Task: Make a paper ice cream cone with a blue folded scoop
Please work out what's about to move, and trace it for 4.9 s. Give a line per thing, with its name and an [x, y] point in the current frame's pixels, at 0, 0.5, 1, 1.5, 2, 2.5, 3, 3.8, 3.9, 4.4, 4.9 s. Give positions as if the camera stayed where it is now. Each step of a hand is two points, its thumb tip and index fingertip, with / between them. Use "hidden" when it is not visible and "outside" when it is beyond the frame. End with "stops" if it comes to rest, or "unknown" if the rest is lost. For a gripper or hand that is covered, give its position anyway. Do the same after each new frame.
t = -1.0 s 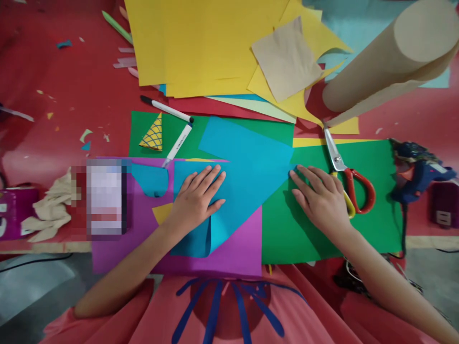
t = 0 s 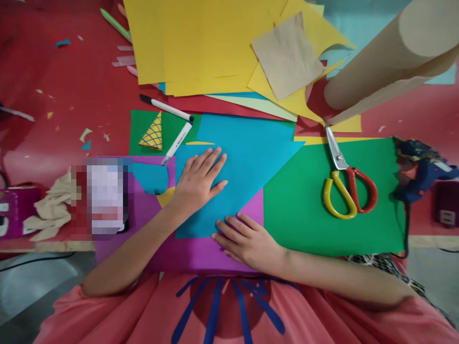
large blue paper sheet: [233, 177] [232, 179] [232, 165] [234, 100] [234, 172] [238, 170] [234, 170] [238, 186] [238, 188] [243, 195] [244, 195]
left hand: [225, 181]/[227, 156] [216, 174]/[226, 154] [163, 146]/[199, 151] [198, 148]/[189, 131] [197, 166]/[201, 144] [246, 228]/[262, 203] [250, 211]/[264, 189] [253, 227]/[265, 218] [249, 231]/[263, 226] [241, 205]/[248, 181] [240, 205]/[246, 182]
right hand: [224, 250]/[214, 235] [222, 235]/[209, 223] [236, 195]/[233, 196] [301, 114]/[295, 127] [291, 135]/[284, 137] [291, 138]/[283, 140] [257, 137]/[251, 131] [261, 189]/[253, 189] [261, 194]/[253, 194] [255, 205]/[247, 197] [251, 208]/[251, 180]

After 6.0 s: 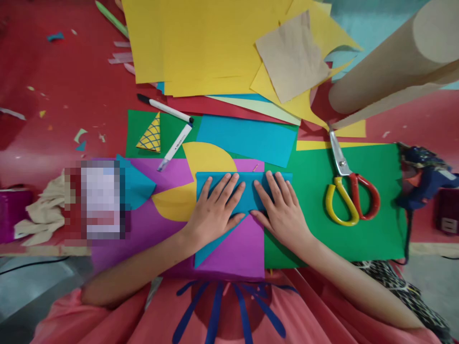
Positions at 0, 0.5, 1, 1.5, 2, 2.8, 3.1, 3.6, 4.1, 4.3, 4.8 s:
large blue paper sheet: [244, 199] [243, 199] [242, 199] [243, 198] [243, 199] [238, 200] [237, 200] [238, 199] [237, 199] [235, 199] [234, 190]
left hand: [243, 212]/[245, 184] [243, 212]/[246, 185] [244, 211]/[245, 185] [243, 210]/[245, 184] [242, 210]/[245, 185] [227, 208]/[226, 176] [225, 209]/[224, 175] [239, 215]/[237, 178] [223, 206]/[225, 177] [211, 206]/[209, 174] [213, 204]/[208, 172]
right hand: [251, 211]/[254, 182] [245, 209]/[244, 183] [243, 207]/[243, 181] [251, 205]/[248, 181] [274, 204]/[274, 181] [258, 205]/[246, 185] [257, 205]/[246, 186] [275, 201]/[269, 184] [276, 199]/[276, 187] [281, 204]/[290, 186] [282, 189]/[278, 179]

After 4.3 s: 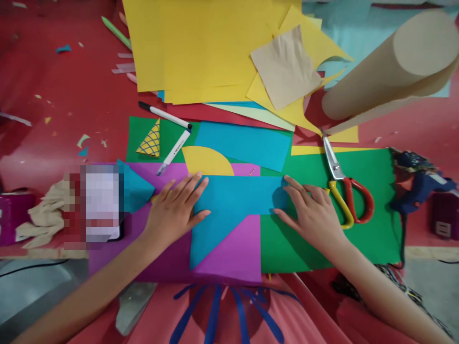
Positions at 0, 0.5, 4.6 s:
large blue paper sheet: [232, 203] [231, 193] [226, 157]
scissors with yellow and red handles: [339, 181] [339, 181] [292, 233]
left hand: [208, 209]/[207, 178] [211, 207]/[206, 176] [200, 178]/[201, 171]
right hand: [277, 208]/[286, 190] [278, 193]/[274, 183] [291, 243]/[279, 239]

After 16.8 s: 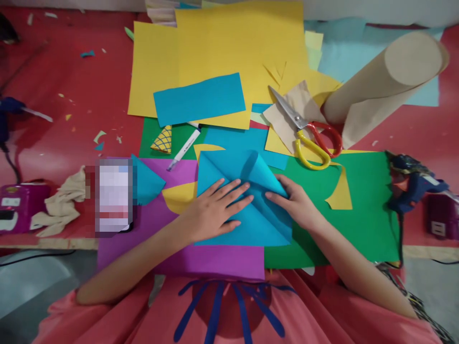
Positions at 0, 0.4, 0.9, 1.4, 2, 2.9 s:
left hand: [239, 219]/[252, 196] [237, 218]/[250, 197] [189, 214]/[215, 205] [211, 247]/[227, 208] [202, 227]/[216, 215] [241, 212]/[249, 191]
right hand: [265, 191]/[263, 177] [256, 206]/[242, 194] [283, 232]/[266, 209] [276, 243]/[263, 221] [282, 220]/[278, 219] [256, 207]/[255, 187]

